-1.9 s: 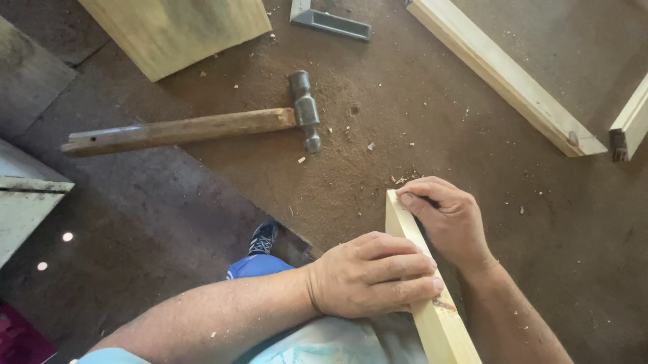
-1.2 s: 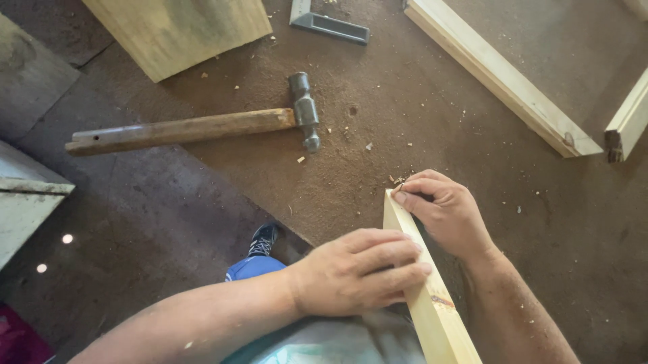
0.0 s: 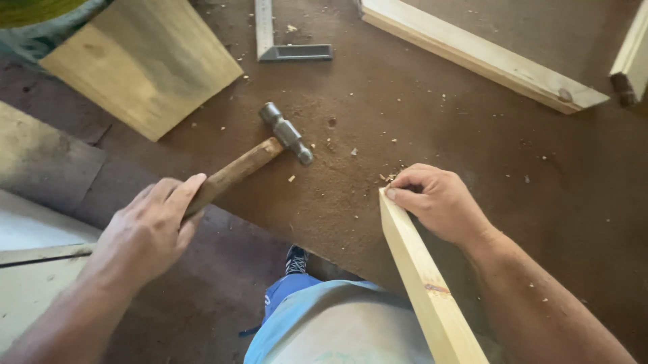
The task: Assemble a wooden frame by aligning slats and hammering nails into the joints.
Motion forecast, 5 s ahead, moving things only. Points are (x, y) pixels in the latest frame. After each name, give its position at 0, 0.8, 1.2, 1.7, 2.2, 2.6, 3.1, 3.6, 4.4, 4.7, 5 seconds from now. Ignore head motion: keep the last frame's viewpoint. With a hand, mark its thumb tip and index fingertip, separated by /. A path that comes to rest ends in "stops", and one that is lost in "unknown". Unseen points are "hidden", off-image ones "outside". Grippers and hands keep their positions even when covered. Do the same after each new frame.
ball-peen hammer with wooden handle: (228, 176) (328, 210) (328, 208) (313, 218) (311, 217) (330, 214) (333, 209) (330, 207) (323, 202) (330, 223) (333, 226)
mitred pine slat: (427, 288) (428, 290) (427, 291) (425, 286) (421, 293) (431, 289) (438, 287) (445, 288) (448, 289) (446, 289) (443, 294)
small metal nail: (388, 187) (389, 189) (389, 188) (384, 190) (382, 197) (395, 194) (404, 190) (413, 190) (418, 192) hidden hidden
left hand: (199, 221)/(201, 177) (299, 263)/(307, 204) (298, 261)/(307, 202) (280, 280)/(288, 221) (284, 281)/(289, 222) (304, 273)/(310, 217) (308, 273)/(311, 215) (303, 278)/(308, 217) (299, 278)/(301, 215) (306, 285)/(313, 226) (312, 288)/(318, 230)
right hand: (390, 192)/(391, 200) (390, 194)/(390, 198) (393, 194)/(389, 195) (399, 332)/(438, 269) outside/(429, 321) (416, 351)/(436, 321) (422, 336)/(444, 317) (426, 332)/(446, 316) (429, 333)/(449, 317) (427, 333)/(447, 317) (427, 334)/(443, 318)

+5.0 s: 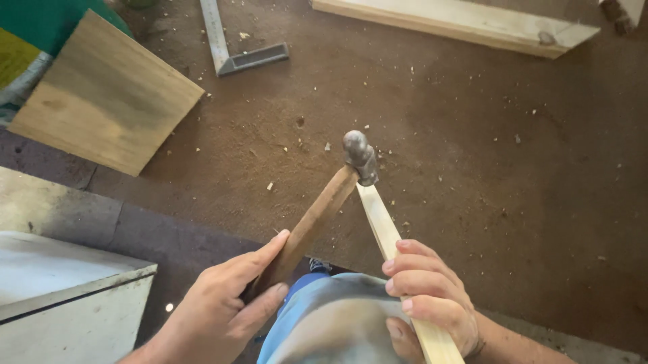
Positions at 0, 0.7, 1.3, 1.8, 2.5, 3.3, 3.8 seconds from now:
ball-peen hammer with wooden handle: (311, 224) (250, 183) (248, 188) (248, 188) (248, 188) (258, 213) (287, 276)
mitred pine slat: (407, 280) (513, 199) (456, 262) (461, 264) (385, 289) (397, 294) (387, 297)
small metal nail: hidden hidden hidden (350, 234) (312, 220) hidden hidden
left hand: (284, 292)/(283, 234) (211, 216)/(220, 185) (330, 274)/(330, 243) (330, 266)/(334, 248) (268, 225)/(270, 216) (239, 274)/(236, 227) outside/(246, 301)
right hand: (395, 324)/(407, 306) (568, 194)/(526, 180) (557, 269)/(493, 232) (559, 272)/(505, 226) (397, 349)/(421, 323) (401, 335)/(416, 338) (390, 336)/(407, 338)

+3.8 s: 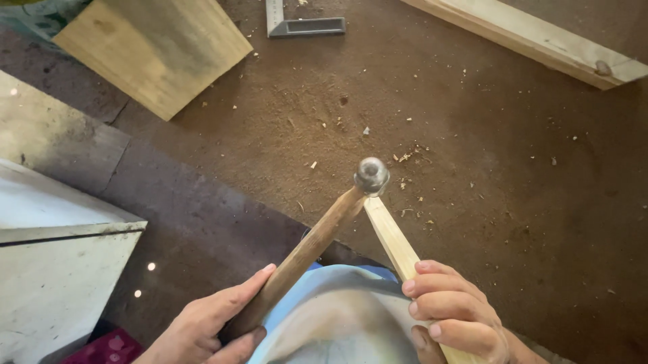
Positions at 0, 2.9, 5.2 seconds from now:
ball-peen hammer with wooden handle: (306, 253) (270, 169) (270, 169)
mitred pine slat: (423, 288) (472, 262) outside
left hand: (259, 335)/(267, 269) (352, 273)/(370, 259) (357, 248)/(382, 238)
right hand: (420, 327)/(440, 332) (516, 270)/(462, 283) outside

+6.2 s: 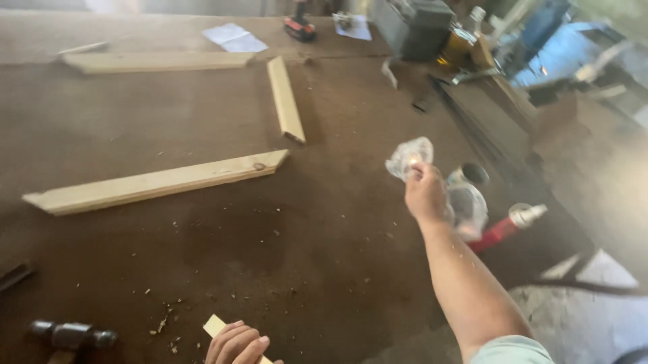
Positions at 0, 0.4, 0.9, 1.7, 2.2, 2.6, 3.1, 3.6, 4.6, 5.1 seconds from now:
ball-peen hammer with wooden handle: (66, 349) (66, 349) (66, 349) (66, 349) (66, 349) (66, 349) (66, 349) (66, 349) (66, 349) outside
mitred pine slat: (253, 356) (241, 359) outside outside outside outside outside outside outside outside
small metal nail: hidden hidden hidden (269, 312) (240, 316) (216, 318) (187, 343) (179, 348) (189, 339) (190, 339)
left hand: (280, 363)/(264, 338) outside/(240, 342) outside outside outside outside outside outside outside outside
right hand: (412, 174)/(410, 168) (402, 168)/(409, 172) (410, 168)/(410, 167) (272, 307)/(273, 305) (271, 337)/(269, 333) (219, 316)/(221, 318) (185, 334)/(186, 342) (181, 346)/(182, 352) (192, 342)/(196, 347) (193, 343)/(199, 347)

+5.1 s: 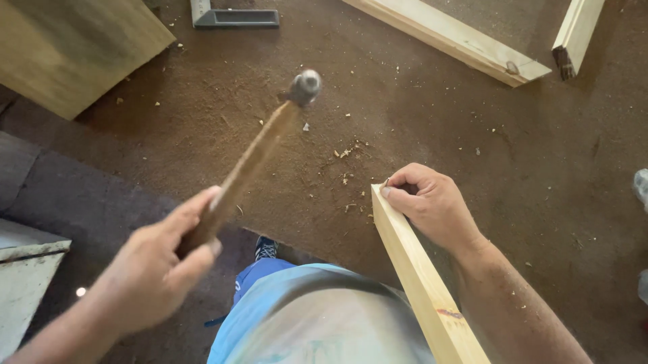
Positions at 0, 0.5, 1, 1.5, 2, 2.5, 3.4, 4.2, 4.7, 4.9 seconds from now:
ball-peen hammer with wooden handle: (241, 174) (325, 225) (317, 222) (319, 222) (319, 221) (302, 222) (299, 228) (301, 215) (306, 219) (301, 228)
mitred pine slat: (427, 289) (428, 292) (426, 291) (425, 291) (425, 292) (423, 293) (414, 293) stops
small metal nail: (384, 184) (384, 187) (383, 186) (381, 186) (381, 188) (380, 193) (371, 193) (383, 190) stops
left hand: (213, 250)/(215, 193) (281, 299)/(306, 224) (272, 301)/(296, 220) (263, 314)/(290, 224) (269, 308)/(293, 221) (249, 311)/(274, 224) (249, 324)/(270, 235) (256, 314)/(269, 227) (257, 320)/(274, 235) (259, 317)/(276, 235)
right hand: (386, 190)/(387, 197) (386, 193)/(386, 196) (385, 191)/(388, 198) (382, 192)/(385, 200) (381, 194)/(383, 203) (401, 206)/(394, 186) (388, 304)/(406, 286) (399, 298)/(414, 282) stops

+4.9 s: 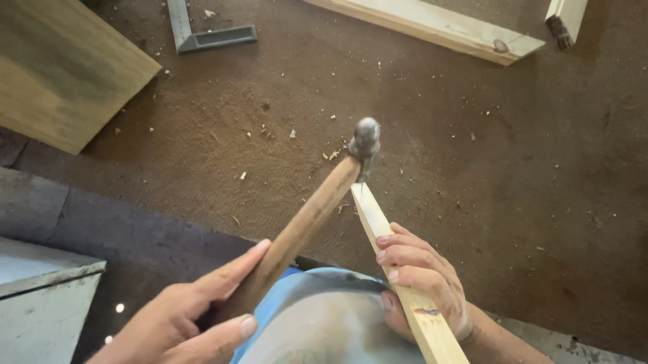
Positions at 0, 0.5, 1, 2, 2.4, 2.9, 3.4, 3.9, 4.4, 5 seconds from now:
ball-peen hammer with wooden handle: (296, 233) (302, 226) (280, 222) (221, 195) (221, 195) (221, 195) (248, 218) (286, 228) (282, 225) (224, 184)
mitred pine slat: (411, 289) (411, 289) (485, 280) (454, 259) (456, 263) (401, 278) (400, 286) (396, 287) (398, 288) (472, 269)
small metal nail: (361, 190) (362, 189) (354, 200) (339, 221) (336, 229) (337, 210) (338, 189) (344, 190) (341, 191) (356, 185)
left hand: (251, 323)/(266, 243) (251, 326)/(268, 243) (235, 316)/(243, 234) (307, 281)/(307, 233) (307, 271)/(306, 251) (208, 230)/(184, 193) (218, 307)/(234, 275) (234, 318)/(262, 251) (230, 312)/(265, 247) (191, 245)/(192, 189)
right hand: (384, 293)/(397, 279) (384, 291)/(394, 279) (447, 274)/(456, 245) (501, 277)/(438, 247) (483, 272)/(435, 245) (361, 299)/(374, 279) (367, 287)/(376, 273) (367, 285)/(380, 277) (367, 289)/(378, 276) (441, 259)/(452, 241)

